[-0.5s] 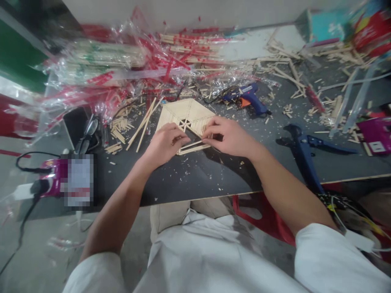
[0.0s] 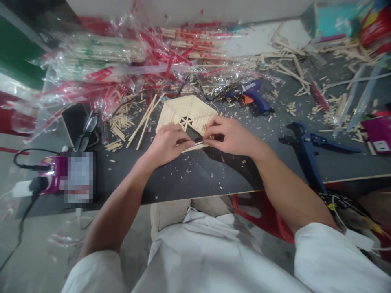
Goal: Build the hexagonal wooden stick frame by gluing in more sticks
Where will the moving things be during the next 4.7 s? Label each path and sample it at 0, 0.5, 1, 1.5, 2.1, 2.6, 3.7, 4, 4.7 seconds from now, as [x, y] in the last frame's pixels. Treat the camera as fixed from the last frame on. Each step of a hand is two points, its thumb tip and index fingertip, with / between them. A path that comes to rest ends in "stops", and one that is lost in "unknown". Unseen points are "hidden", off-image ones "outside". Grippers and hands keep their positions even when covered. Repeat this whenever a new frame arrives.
right hand: [204, 141]/[205, 144] [204, 141]/[204, 143] [204, 141]/[203, 143] [206, 138]/[203, 139] [207, 139]/[203, 141] [209, 138]/[203, 142] [245, 107]/[258, 101] [244, 105]/[254, 98] [239, 104]/[252, 92]

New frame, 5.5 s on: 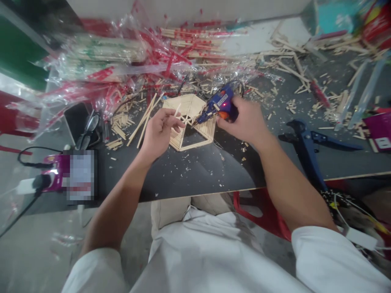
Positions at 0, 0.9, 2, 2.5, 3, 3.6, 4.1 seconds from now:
blue hot glue gun: [221, 103] [223, 96] [229, 92] [226, 93] [226, 93] [231, 92] [246, 100]
short wooden stick: [181, 120] [176, 114] [165, 110] [179, 120] [179, 120] [179, 120] [190, 130]
left hand: [179, 115]/[177, 117] [174, 107]/[173, 115] [177, 111]/[170, 118] [184, 122]/[185, 122] [184, 123]/[185, 122] [186, 123]/[186, 123] [194, 131]/[190, 131]
right hand: [218, 119]/[222, 112] [216, 112]/[220, 110] [216, 109]/[225, 103] [217, 110]/[225, 109] [218, 109]/[226, 109] [220, 109]/[231, 105] [196, 134]/[198, 126]

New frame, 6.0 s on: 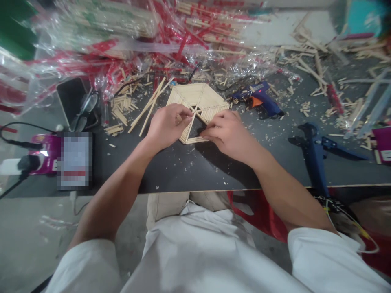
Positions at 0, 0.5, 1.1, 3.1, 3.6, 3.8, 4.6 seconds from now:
short wooden stick: [191, 125] [205, 134] [207, 135] [207, 137] [213, 134] stops
left hand: [188, 119]/[191, 118] [201, 131]/[199, 132] [206, 131]/[196, 136] [205, 132]/[197, 138] [209, 132]/[200, 139] stops
right hand: [203, 135]/[199, 139] [210, 126]/[205, 131] [217, 124]/[214, 125] unknown

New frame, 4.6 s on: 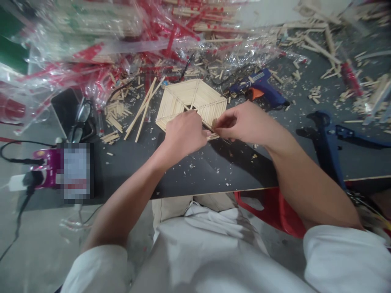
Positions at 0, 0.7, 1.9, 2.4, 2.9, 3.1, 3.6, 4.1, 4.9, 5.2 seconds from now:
hexagonal wooden stick frame: [191, 110] [191, 110] [191, 110] [190, 111] [188, 103] [185, 106] [185, 105] [184, 105] [187, 108] [190, 115]
short wooden stick: [211, 135] [200, 138] [200, 138] [208, 135] hidden hidden hidden hidden hidden [197, 143]
left hand: [204, 133]/[197, 137] [198, 126]/[197, 127] [195, 133]/[195, 131] [206, 141]/[202, 136] [200, 132]/[203, 126] [198, 134]/[205, 127] [197, 132]/[209, 129] [196, 132]/[210, 129] [200, 136]/[201, 127] [187, 124]/[183, 124]
right hand: [214, 134]/[216, 135] [212, 114]/[217, 121] [212, 117]/[209, 124] [215, 114]/[211, 120] [216, 121]/[211, 124] [212, 128]/[206, 129] [212, 129]/[207, 130] [212, 129]/[207, 131] [211, 133]/[211, 134] [214, 140]/[218, 142]

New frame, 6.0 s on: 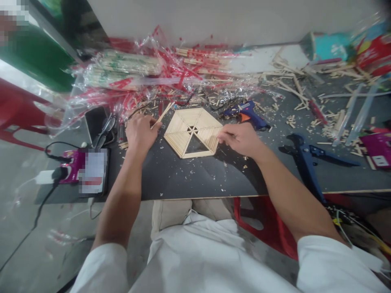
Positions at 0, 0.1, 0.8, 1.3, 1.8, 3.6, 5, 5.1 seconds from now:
long wooden chopstick: [161, 118] [161, 117] [181, 107] [201, 129] [186, 123] [185, 123] [214, 126] [213, 125]
left hand: [160, 123]/[157, 125] [159, 124]/[157, 125] [171, 119]/[174, 115] [192, 134]/[193, 131] [175, 123]/[178, 122] [178, 128]/[180, 126] [205, 140]/[201, 138] [209, 142]/[202, 137]
right hand: [215, 135]/[222, 143] [216, 134]/[217, 140] [269, 99]/[262, 85] [249, 105]/[241, 103] [237, 109]/[238, 118] [222, 78]/[225, 77] [205, 134]/[201, 134] [203, 136]/[200, 136]

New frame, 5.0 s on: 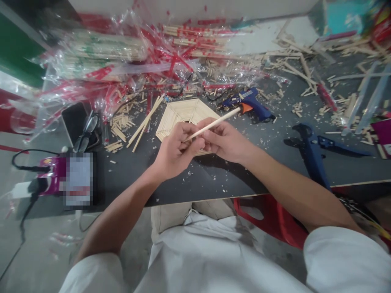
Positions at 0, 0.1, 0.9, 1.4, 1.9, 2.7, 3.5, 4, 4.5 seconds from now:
long wooden chopstick: [213, 125] [212, 123] [212, 126] [213, 132] [216, 142] [211, 134] [220, 149] [190, 117] [195, 126]
left hand: [202, 140]/[197, 136] [206, 142]/[199, 135] [202, 139]/[197, 140] [203, 140]/[196, 139] [196, 139]/[198, 142] [202, 142]/[197, 136] [197, 146]/[201, 146] [177, 127]/[178, 127] [176, 133]/[178, 131]
right hand: [202, 133]/[197, 132] [200, 135]/[196, 134] [199, 137]/[196, 138] [200, 138]/[198, 136] [199, 135]/[196, 137] [199, 137]/[197, 136] [198, 130]/[202, 134] [221, 108]/[222, 114] [209, 126]/[205, 126]

